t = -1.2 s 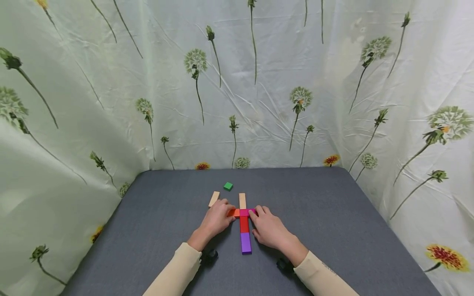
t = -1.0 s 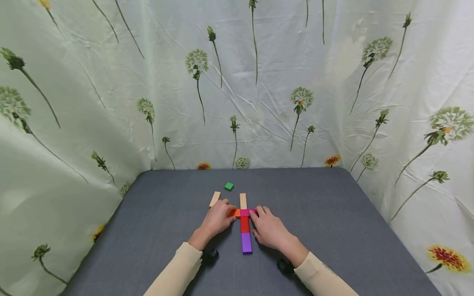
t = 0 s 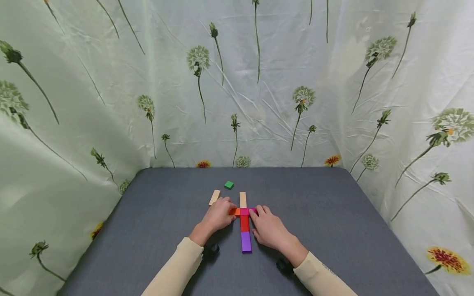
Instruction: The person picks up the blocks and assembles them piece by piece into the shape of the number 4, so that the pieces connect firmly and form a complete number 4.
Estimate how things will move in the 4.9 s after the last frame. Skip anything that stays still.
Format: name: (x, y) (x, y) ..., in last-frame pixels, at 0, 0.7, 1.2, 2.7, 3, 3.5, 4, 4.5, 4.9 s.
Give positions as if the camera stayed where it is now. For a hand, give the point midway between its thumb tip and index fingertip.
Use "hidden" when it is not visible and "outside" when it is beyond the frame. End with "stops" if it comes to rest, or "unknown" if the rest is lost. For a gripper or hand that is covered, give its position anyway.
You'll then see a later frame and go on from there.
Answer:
left hand: (234, 215) (235, 215) (231, 210) (214, 215) (214, 215) (217, 216) stops

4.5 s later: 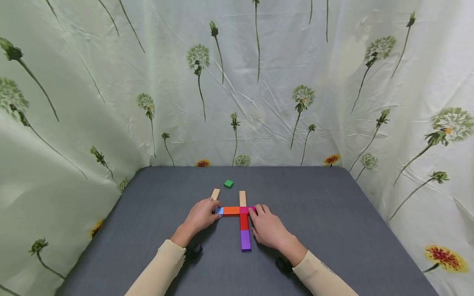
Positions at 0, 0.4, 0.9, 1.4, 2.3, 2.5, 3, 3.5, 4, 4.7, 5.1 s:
left hand: (219, 214) (220, 214) (219, 212) (213, 202) (213, 194) (213, 194) (214, 196) (213, 196) (213, 193) stops

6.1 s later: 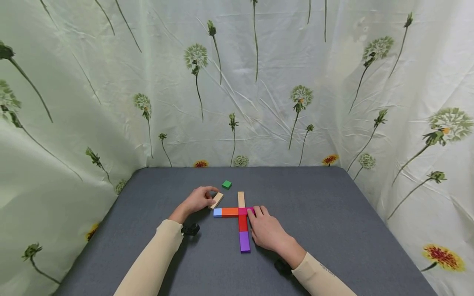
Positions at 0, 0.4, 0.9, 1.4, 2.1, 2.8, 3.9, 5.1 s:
left hand: (214, 198) (214, 199) (214, 204) (213, 200) (219, 182) (224, 184) (222, 186) (219, 188)

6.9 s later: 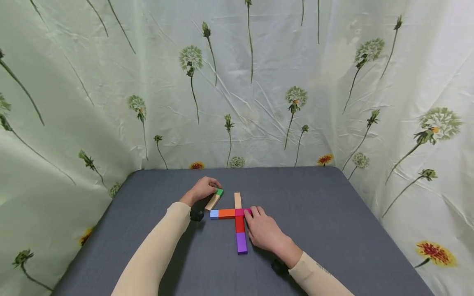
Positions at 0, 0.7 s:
left hand: (217, 190) (208, 180)

